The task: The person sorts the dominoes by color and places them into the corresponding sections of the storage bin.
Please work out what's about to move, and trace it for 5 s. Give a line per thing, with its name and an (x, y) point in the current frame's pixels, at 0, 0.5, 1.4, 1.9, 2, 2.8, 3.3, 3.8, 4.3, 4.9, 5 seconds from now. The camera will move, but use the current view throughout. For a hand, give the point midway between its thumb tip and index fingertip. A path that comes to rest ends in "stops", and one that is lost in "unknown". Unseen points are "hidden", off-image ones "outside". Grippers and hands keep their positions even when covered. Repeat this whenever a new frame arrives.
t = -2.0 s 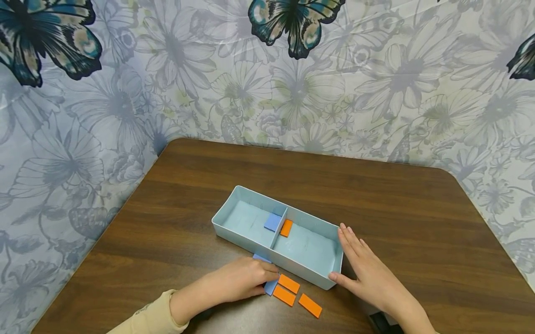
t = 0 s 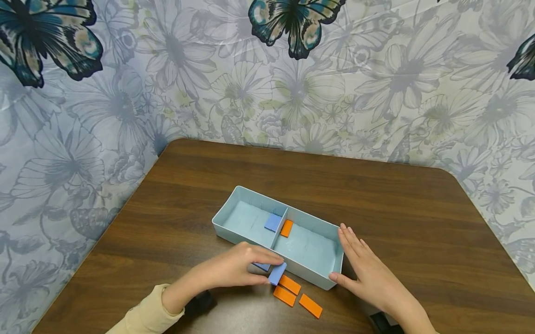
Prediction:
blue domino: (278, 274) (274, 265) (269, 233) (264, 220) (264, 218) (265, 211) (264, 214) (262, 218) stops
left hand: (276, 275) (272, 267) (266, 235) (261, 222) (261, 220) (261, 214) (262, 215) (262, 218) (260, 223) stops

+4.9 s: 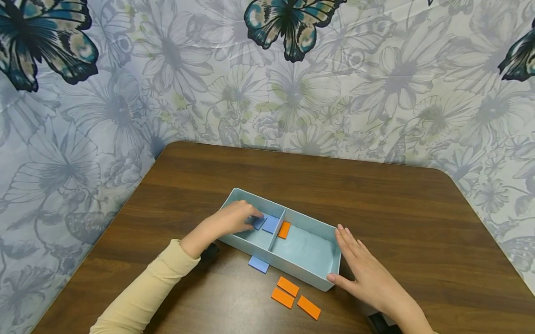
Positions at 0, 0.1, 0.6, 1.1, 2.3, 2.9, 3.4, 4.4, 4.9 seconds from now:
left hand: (257, 226) (257, 226) (259, 226) (262, 225) (262, 219) (252, 221) (251, 233) (252, 268) (251, 271)

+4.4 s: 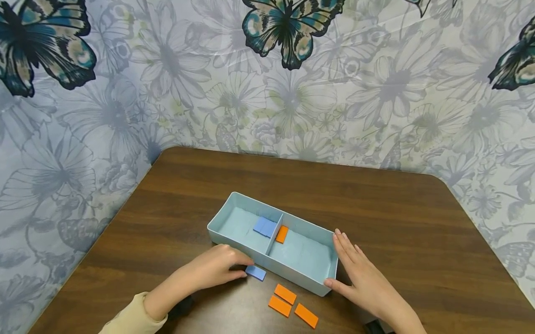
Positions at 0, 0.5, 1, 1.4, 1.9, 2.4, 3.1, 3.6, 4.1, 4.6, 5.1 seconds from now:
blue domino: (256, 272) (255, 274) (255, 281) (256, 282) (257, 284) (256, 287) (260, 292) (262, 291) (262, 290) (262, 287) (265, 283)
left hand: (249, 274) (248, 277) (251, 283) (256, 285) (255, 289) (257, 286) (262, 293) (262, 293) (262, 291) (262, 288) (264, 283)

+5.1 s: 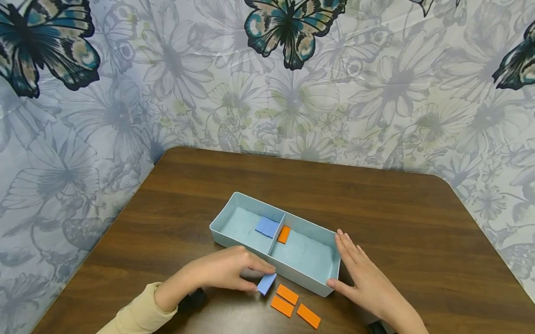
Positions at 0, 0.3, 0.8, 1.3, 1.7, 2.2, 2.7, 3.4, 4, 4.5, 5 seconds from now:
blue domino: (267, 283) (267, 276) (266, 274) (266, 260) (264, 253) (260, 244) (256, 230) (255, 223) stops
left hand: (266, 283) (266, 278) (265, 275) (265, 263) (262, 255) (258, 245) (255, 232) (253, 224) (251, 226) stops

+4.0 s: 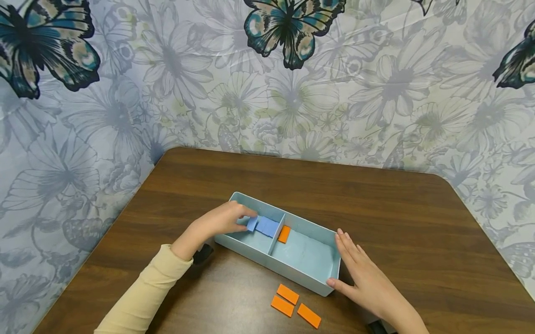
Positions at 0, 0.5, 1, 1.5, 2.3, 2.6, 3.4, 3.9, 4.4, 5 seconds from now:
left hand: (251, 226) (250, 229) (251, 227) (252, 225) (253, 226) (252, 226) (244, 203) (229, 209) (222, 210) (221, 211)
right hand: (332, 259) (333, 259) (333, 260) (332, 259) (333, 260) (333, 260) (333, 261) (345, 253) (328, 294) (311, 317)

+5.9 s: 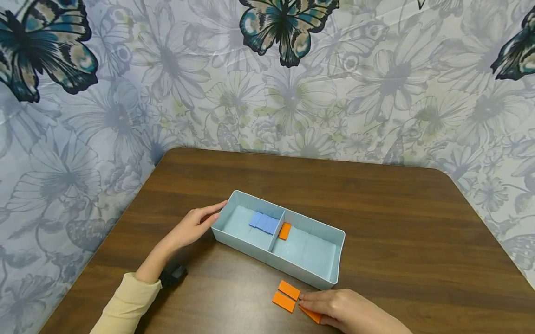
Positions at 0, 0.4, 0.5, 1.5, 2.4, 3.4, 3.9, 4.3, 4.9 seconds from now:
orange domino: (311, 315) (310, 316) (310, 316) (305, 318) (303, 246) (294, 241) (292, 239) (289, 236) (290, 235)
right hand: (309, 316) (306, 318) (306, 318) (304, 320) (303, 250) (292, 244) (292, 246) (292, 242) (293, 240)

